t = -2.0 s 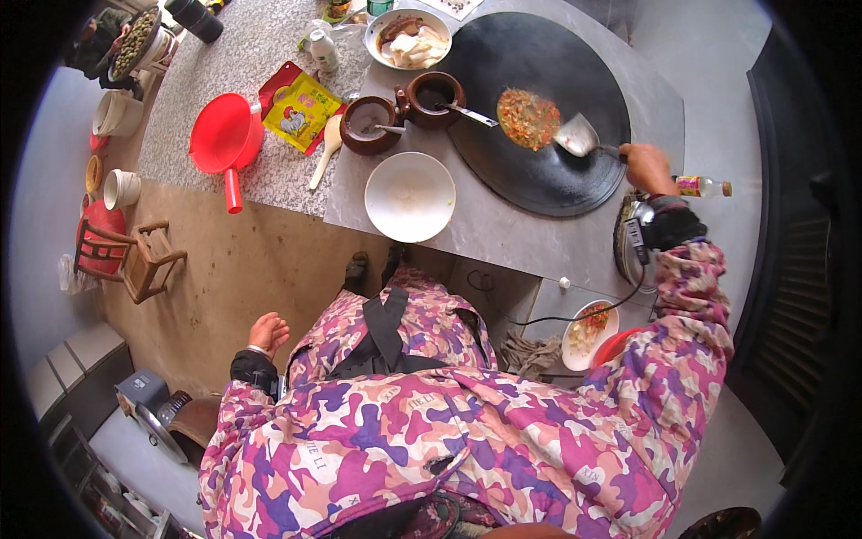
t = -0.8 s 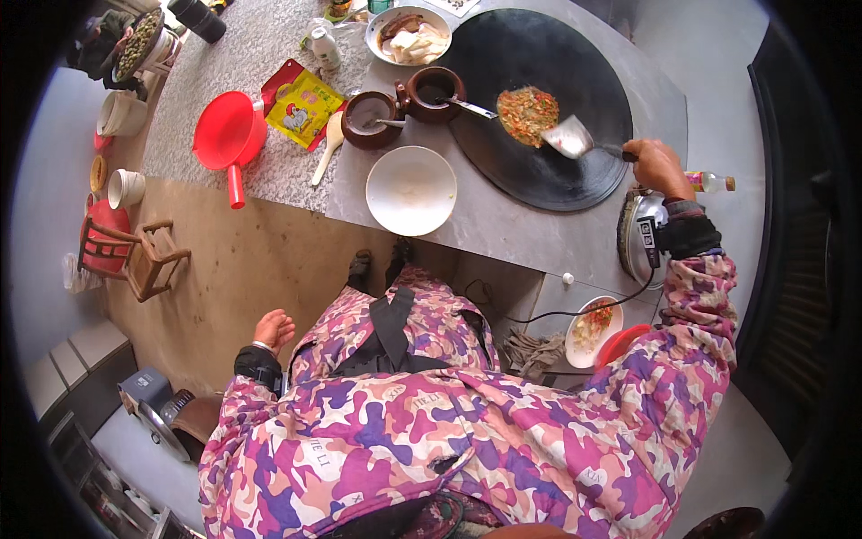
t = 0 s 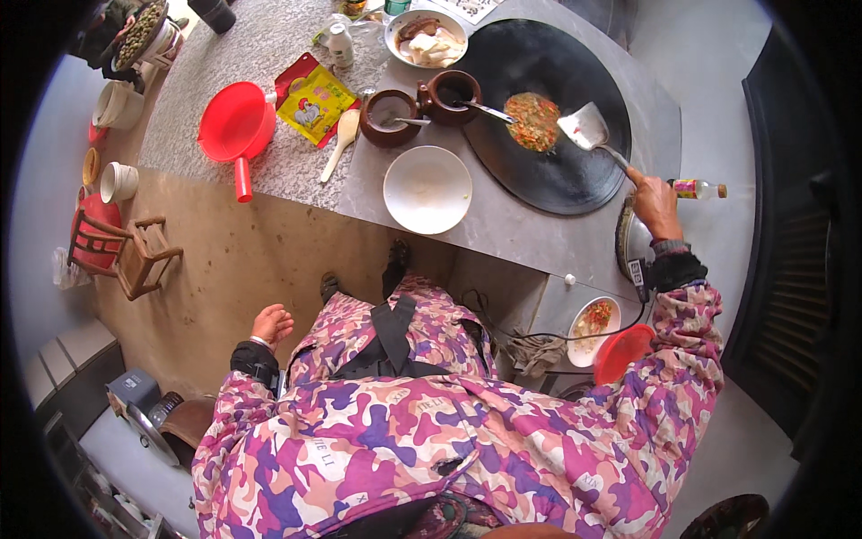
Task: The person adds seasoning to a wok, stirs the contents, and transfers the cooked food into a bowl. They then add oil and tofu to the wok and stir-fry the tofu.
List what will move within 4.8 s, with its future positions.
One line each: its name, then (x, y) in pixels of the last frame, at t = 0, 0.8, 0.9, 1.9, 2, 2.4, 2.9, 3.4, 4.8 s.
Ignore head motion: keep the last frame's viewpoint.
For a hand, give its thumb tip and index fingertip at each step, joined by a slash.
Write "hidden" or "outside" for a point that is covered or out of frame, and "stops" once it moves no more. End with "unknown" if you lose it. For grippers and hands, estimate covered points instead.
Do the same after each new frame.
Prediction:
metal spatula with wooden handle: (606, 148) (608, 230) (610, 233) (641, 325) stops
left hand: (281, 311)/(281, 306) (270, 315)/(271, 312) (266, 319)/(267, 315) (253, 367)/(254, 362) (259, 369)/(260, 364) (257, 360)/(257, 357) (202, 352)/(203, 349) (180, 336)/(183, 333) (143, 235)/(146, 233)
right hand: (638, 188)/(630, 176) (599, 271)/(591, 270) (597, 274)/(589, 274) (494, 324)/(490, 326) (501, 325)/(497, 326) (511, 351)/(507, 352) (421, 295)/(420, 297) (293, 214)/(299, 217) (290, 244)/(294, 244)

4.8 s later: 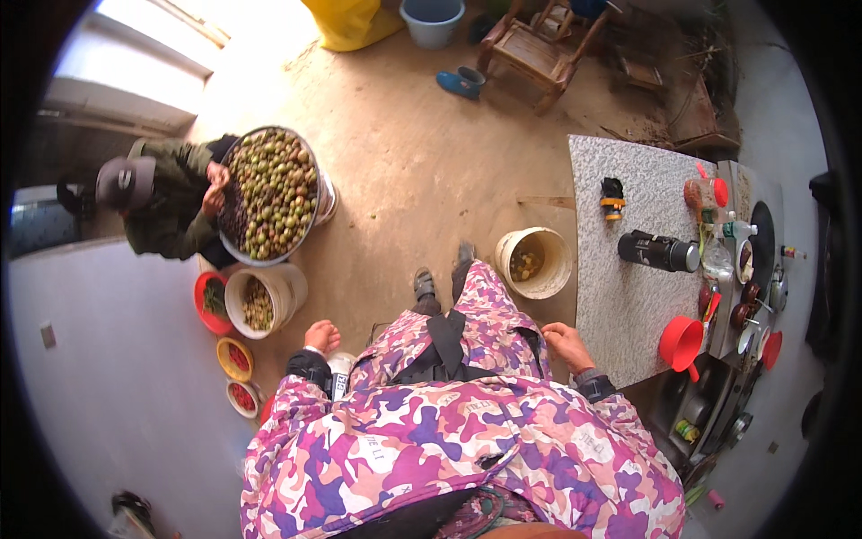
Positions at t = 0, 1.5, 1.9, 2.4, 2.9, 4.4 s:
left hand: (331, 325)/(330, 321) (335, 94)/(338, 95) (332, 96)/(332, 95) (426, 61)/(424, 66) (437, 47)/(437, 51) (584, 42)/(590, 44)
right hand: (546, 334)/(543, 332) (507, 168)/(502, 169) (514, 133)/(509, 136) (548, 134)/(542, 137) (578, 125)/(571, 128) (600, 112)/(607, 129)

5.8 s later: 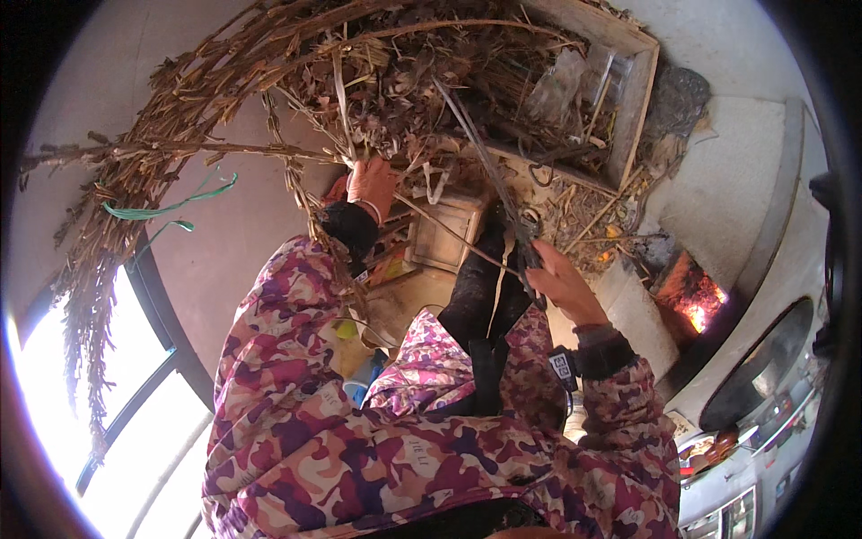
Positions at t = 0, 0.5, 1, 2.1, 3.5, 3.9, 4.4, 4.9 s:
long iron fire tongs: (496, 182) (505, 196) (484, 173) (534, 294) (506, 208) (528, 199) (585, 218) (616, 256)
bunch of dry leaves and twigs: (399, 108) (398, 107) (394, 100) (506, 169) (552, 151) (610, 151) (660, 177) hidden
left hand: (384, 190)/(386, 176) (385, 185)/(385, 175) (386, 178)/(387, 168) (440, 152)/(452, 156) (534, 131)/(547, 119) (591, 140)/(605, 122) (599, 160)/(621, 125) (417, 209)/(428, 186)
right hand: (527, 268)/(519, 248) (550, 290)/(537, 270) (518, 252)/(506, 234) (509, 425)/(517, 382) (419, 289)/(441, 280) (429, 245)/(449, 242) (521, 219)/(537, 223) (591, 243)/(597, 246)

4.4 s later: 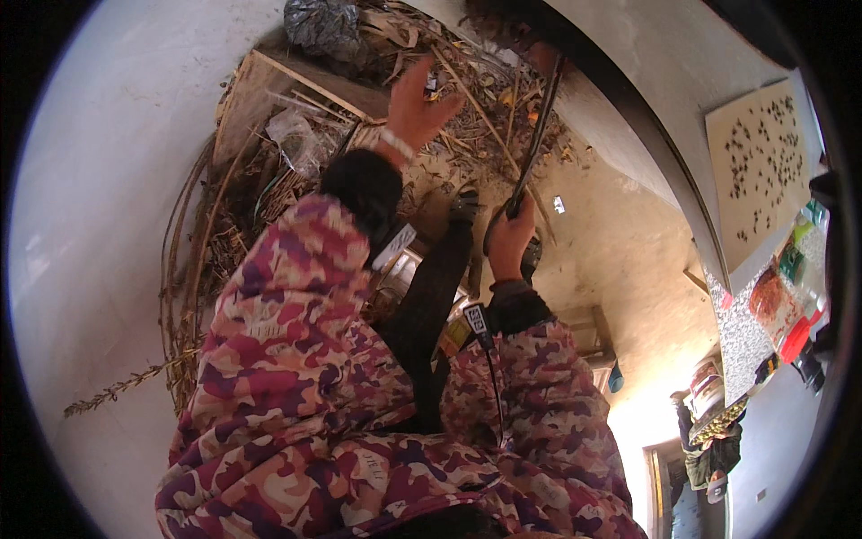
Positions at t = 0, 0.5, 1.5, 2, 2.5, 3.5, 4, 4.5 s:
long iron fire tongs: (537, 135) (598, 113) (617, 190) (621, 172) (624, 164) (659, 195) (616, 240) (632, 167)
left hand: (460, 104)/(429, 64) (458, 288)/(448, 265) (472, 285)/(469, 271) (456, 276)/(455, 268) (466, 284)/(464, 274) (468, 281)/(466, 273) (467, 278)/(464, 271) (472, 280)/(470, 273)
right hand: (506, 207)/(521, 191) (572, 138)/(581, 130) (587, 271)/(583, 251) (615, 219)/(609, 208) (623, 229)/(614, 220) (670, 264)/(644, 247) (615, 314)/(606, 300) (635, 229)/(622, 221)

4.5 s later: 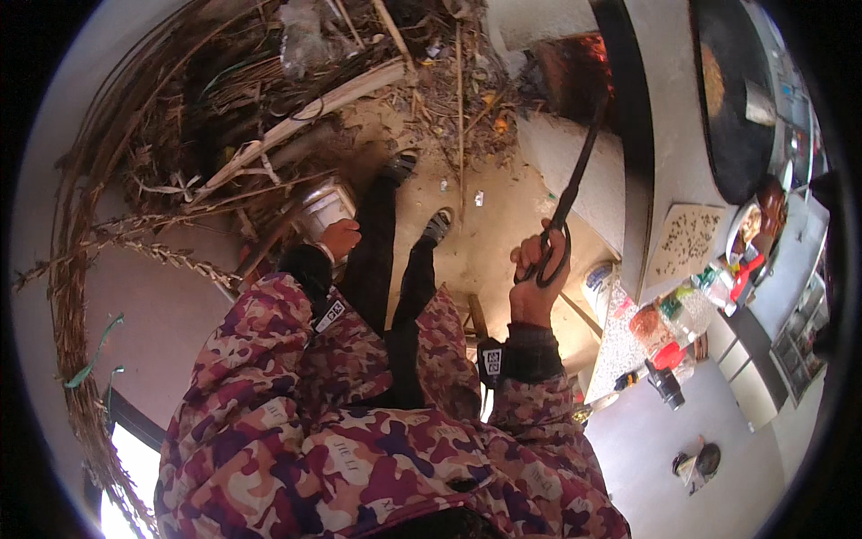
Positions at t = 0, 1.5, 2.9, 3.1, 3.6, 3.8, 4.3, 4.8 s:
left hand: (358, 233)/(356, 226) (286, 107)/(287, 108) unknown
right hand: (557, 233)/(545, 223) (472, 266)/(472, 265) (401, 323)/(396, 316) (389, 313)/(390, 308) (408, 328)/(407, 324) (432, 324)/(433, 320) (461, 351)/(461, 347) (497, 351)/(499, 346)

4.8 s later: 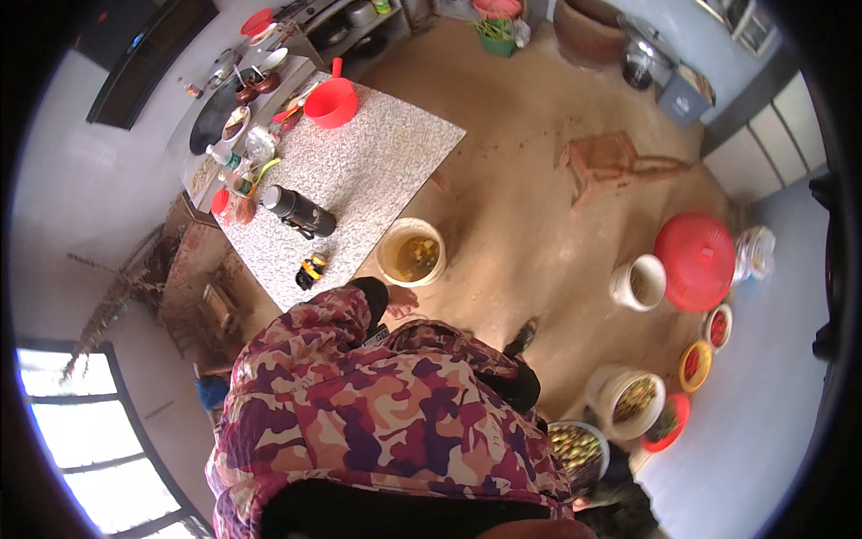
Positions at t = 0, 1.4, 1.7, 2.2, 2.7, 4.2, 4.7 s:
metal spatula with wooden handle: (290, 63) (290, 63) (290, 63) (290, 63) (290, 63) (264, 68) (254, 78)
plain white bowl: (273, 59) (273, 59) (273, 59) (273, 59) (273, 59) (293, 37) (284, 20)
left hand: (418, 307)/(415, 308) (481, 307)/(483, 306) (517, 309)/(511, 301) (514, 271)/(510, 266) (484, 215)/(482, 208) (384, 113)/(375, 133) (397, 93)/(381, 116)
right hand: (534, 438)/(537, 432) (650, 261)/(648, 265) (633, 157)/(631, 158) (558, 94)/(553, 96) (507, 57)/(506, 59) (263, 69)/(261, 85) (239, 84)/(244, 99)

